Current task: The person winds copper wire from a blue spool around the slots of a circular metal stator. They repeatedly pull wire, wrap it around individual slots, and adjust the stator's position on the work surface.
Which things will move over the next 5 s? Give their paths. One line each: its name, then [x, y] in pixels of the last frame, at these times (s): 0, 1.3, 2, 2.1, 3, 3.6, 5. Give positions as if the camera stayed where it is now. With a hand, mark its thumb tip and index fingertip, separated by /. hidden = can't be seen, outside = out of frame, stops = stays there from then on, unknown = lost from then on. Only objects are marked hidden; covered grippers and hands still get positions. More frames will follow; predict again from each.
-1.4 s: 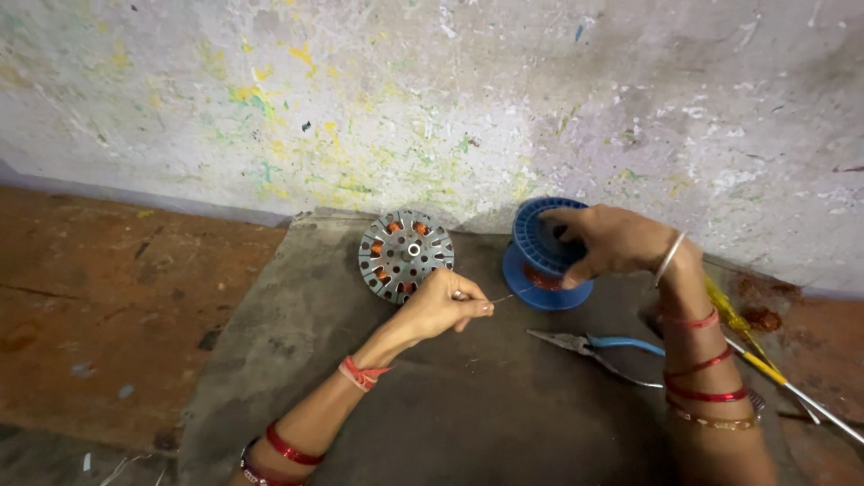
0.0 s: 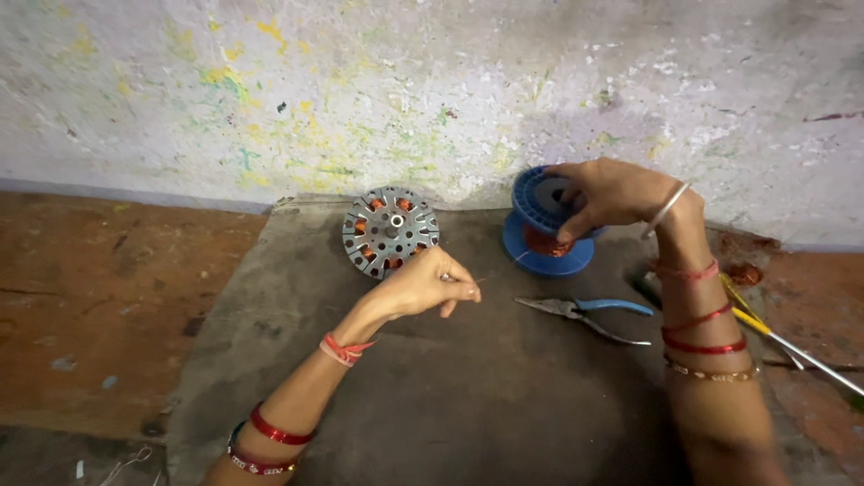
thin copper wire strand: [486, 278] [503, 300] [497, 276] [499, 272] [501, 272] [473, 255] [491, 254]
left hand: [478, 291]/[478, 299] [490, 316]/[487, 325] [489, 284]/[488, 303] [487, 280]/[490, 298] [480, 273]/[490, 275] [461, 251]/[472, 250] [475, 262]/[481, 269]
right hand: [560, 244]/[543, 166] [512, 224]/[546, 170] [535, 237]/[536, 175] [559, 246]/[542, 188] [540, 227]/[541, 172] [467, 290]/[489, 264] [519, 226]/[522, 213]

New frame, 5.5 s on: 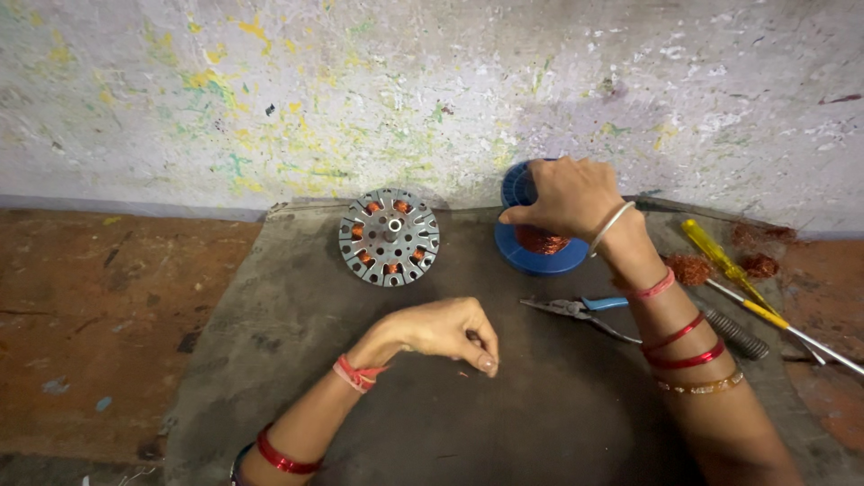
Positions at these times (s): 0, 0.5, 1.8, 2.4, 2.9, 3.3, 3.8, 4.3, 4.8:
blue spool of copper wire: [544, 217] [543, 215] [536, 220] [537, 217] [537, 220] [537, 217] [540, 234] stops
thin copper wire strand: [497, 354] [510, 339] [512, 316] [519, 305] [514, 308] [509, 321] [504, 295] [504, 297] [504, 285]
left hand: [490, 367]/[494, 367] [502, 347]/[501, 360] [501, 338]/[506, 343] [502, 332]/[493, 345] [501, 350]/[484, 351] [492, 355]/[494, 354] [495, 316]/[496, 318] [495, 316]/[494, 317] [496, 294]/[497, 300]
right hand: [503, 222]/[547, 186] [509, 226]/[539, 189] [543, 251]/[526, 197] [521, 243]/[519, 193] [508, 238]/[522, 193] [522, 245]/[519, 199] [505, 246]/[534, 199] [505, 247]/[531, 196] [519, 223]/[517, 203]

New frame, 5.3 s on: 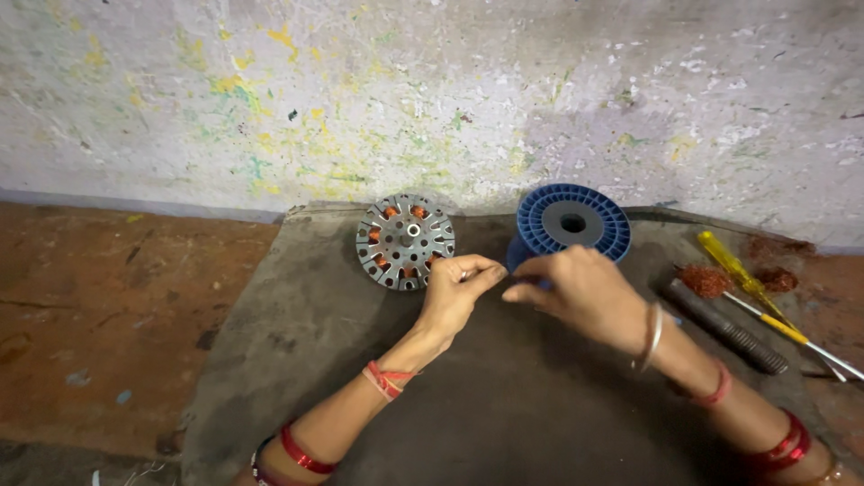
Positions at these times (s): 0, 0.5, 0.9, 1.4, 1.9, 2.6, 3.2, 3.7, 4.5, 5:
blue spool of copper wire: [568, 240] [568, 240] [568, 240] [560, 242] [563, 253] [558, 241] [559, 239] [559, 249] [558, 257] [562, 246]
thin copper wire strand: [509, 277] [496, 299] [498, 320] [524, 314] [515, 293] [513, 299] [516, 303] [520, 294] [510, 281] [494, 270]
left hand: [499, 270]/[506, 272] [499, 270]/[503, 274] [507, 300]/[504, 302] [509, 332]/[509, 329] [508, 293]/[505, 312] [505, 304]/[499, 321] [510, 309]/[504, 323] [508, 300]/[510, 301] [500, 285]/[500, 279] [490, 291]/[508, 276]
right hand: [508, 297]/[519, 276] [501, 327]/[510, 320] [488, 381]/[482, 366] [521, 258]/[552, 199] [497, 232]/[557, 222] [505, 246]/[536, 184] [516, 238]/[549, 196] [529, 260]/[555, 208] [529, 270]/[544, 216] [544, 277]/[560, 220]

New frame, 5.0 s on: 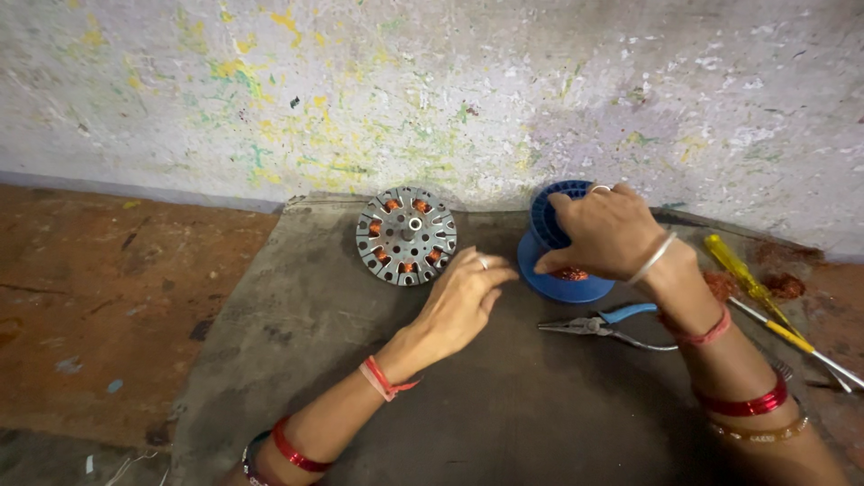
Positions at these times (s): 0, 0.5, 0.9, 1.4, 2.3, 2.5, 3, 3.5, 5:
blue spool of copper wire: [570, 243] [560, 231] [553, 225] [569, 223] stops
thin copper wire strand: [498, 266] [482, 254] [482, 254] [474, 256] [460, 259] [463, 255] [481, 240] hidden [473, 244]
left hand: [493, 288]/[512, 273] [425, 229]/[408, 171] [424, 235]/[405, 181] [409, 200]/[399, 200] [420, 213]/[398, 197] [421, 216]/[398, 198] [405, 215]/[395, 195] [405, 213]/[378, 193] [408, 203]/[365, 168]
right hand: [549, 275]/[568, 217] [546, 265]/[571, 219] [557, 232]/[544, 194] [469, 264]/[459, 225] [466, 263]/[465, 260] [472, 254]/[469, 252] [500, 235]/[492, 241] [472, 270]/[480, 215] [485, 241]/[485, 246]

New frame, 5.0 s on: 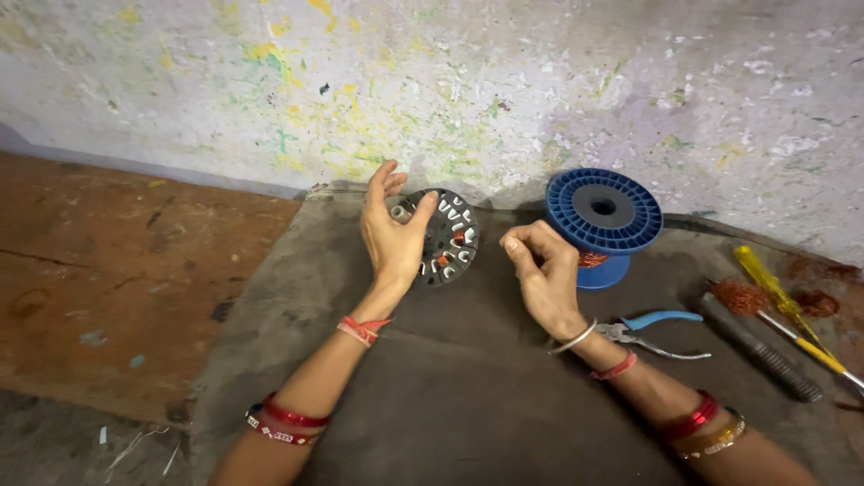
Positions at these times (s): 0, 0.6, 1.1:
thin copper wire strand: [495, 242] [481, 240] [467, 238]
left hand: [432, 197]/[392, 160] [449, 214]/[420, 184] [448, 215]/[421, 185]
right hand: [509, 240]/[507, 244] [502, 251]/[500, 228] [473, 255]/[472, 235]

